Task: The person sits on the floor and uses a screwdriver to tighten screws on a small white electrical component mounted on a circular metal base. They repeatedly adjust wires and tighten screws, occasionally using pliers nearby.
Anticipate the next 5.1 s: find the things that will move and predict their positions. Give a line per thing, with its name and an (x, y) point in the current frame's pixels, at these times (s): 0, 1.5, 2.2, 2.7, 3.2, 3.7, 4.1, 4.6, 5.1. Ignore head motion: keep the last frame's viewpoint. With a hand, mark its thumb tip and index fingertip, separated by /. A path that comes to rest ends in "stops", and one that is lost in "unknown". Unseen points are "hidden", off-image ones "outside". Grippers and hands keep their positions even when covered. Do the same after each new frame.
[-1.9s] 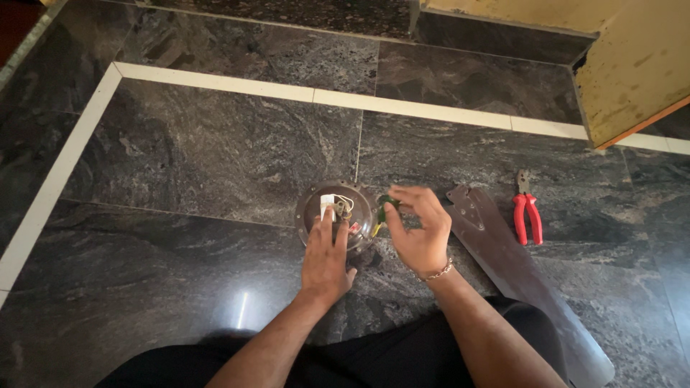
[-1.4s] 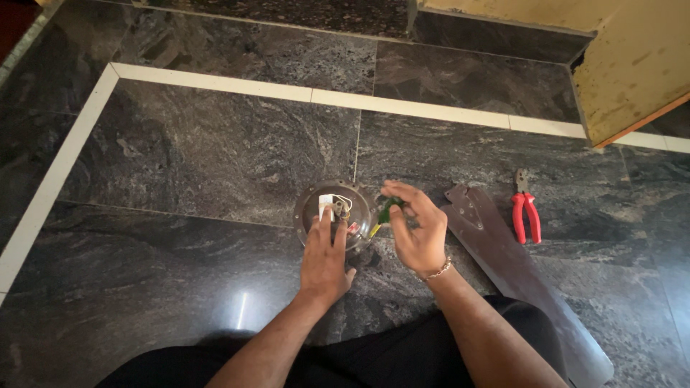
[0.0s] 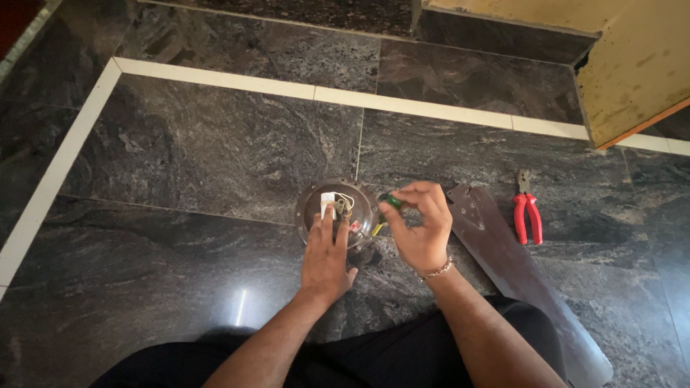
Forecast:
left hand: (355, 272)/(344, 218) (356, 273)/(344, 219) (357, 273)/(344, 217) (357, 273)/(343, 217) (356, 273)/(343, 217) (356, 273)/(343, 218) (356, 272)/(343, 218) (336, 253)/(345, 218) (336, 249)/(349, 224)
right hand: (383, 203)/(395, 194) (388, 201)/(399, 188) (386, 202)/(394, 189) (388, 201)/(396, 191) (387, 201)/(394, 189) (382, 203)/(395, 196) (383, 203)/(392, 193) (390, 198)/(400, 184) (395, 196)/(401, 177)

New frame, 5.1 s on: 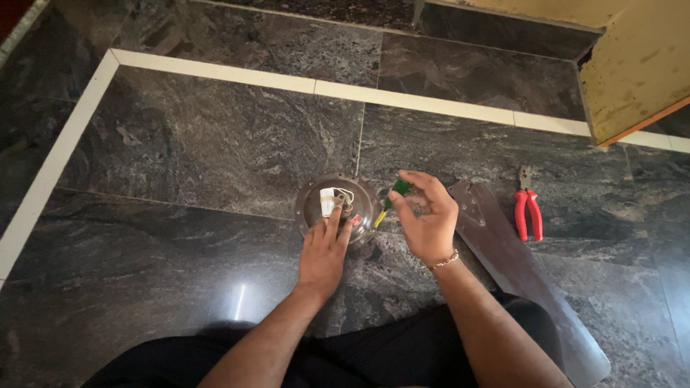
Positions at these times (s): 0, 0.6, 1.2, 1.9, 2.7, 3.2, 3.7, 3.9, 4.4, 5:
green and yellow screwdriver: (387, 207) (389, 202) (405, 217) (393, 250) (391, 262) stops
left hand: (335, 245)/(348, 220) (333, 249)/(346, 221) (338, 247)/(346, 224) (339, 249)/(346, 224) (345, 251)/(346, 222) (357, 235)/(357, 224) (360, 241)/(360, 238) (362, 242)/(361, 236) (362, 243)/(361, 235) (356, 239)/(360, 229)
right hand: (396, 193)/(402, 173) (404, 189)/(409, 169) (414, 192)/(421, 174) (385, 223)/(384, 207) (389, 229)/(390, 230) (361, 227)/(361, 221) (377, 229)/(381, 224) stops

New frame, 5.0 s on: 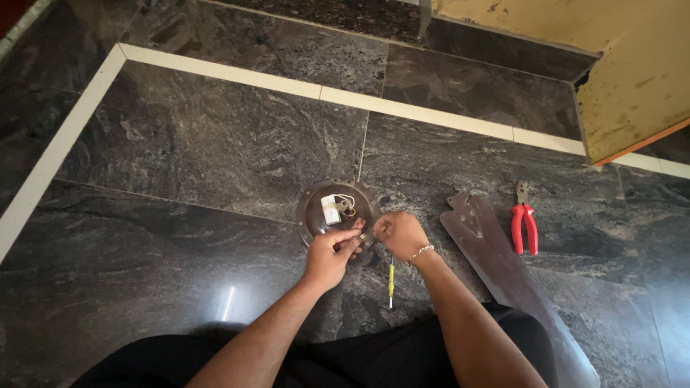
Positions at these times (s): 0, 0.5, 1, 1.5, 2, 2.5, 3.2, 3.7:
left hand: (357, 242)/(361, 232) (354, 239)/(356, 233) (356, 238)/(358, 232) (355, 237)/(358, 232) (353, 232)/(356, 225) (350, 230)/(353, 223) (351, 232)/(348, 221) (347, 237)/(343, 219)
right hand: (377, 234)/(377, 231) (364, 232)/(361, 227) (364, 233)/(360, 229) (364, 232)/(360, 225) (362, 231)/(359, 225) (360, 235)/(357, 227) (378, 217)/(376, 211) (412, 223)/(411, 220)

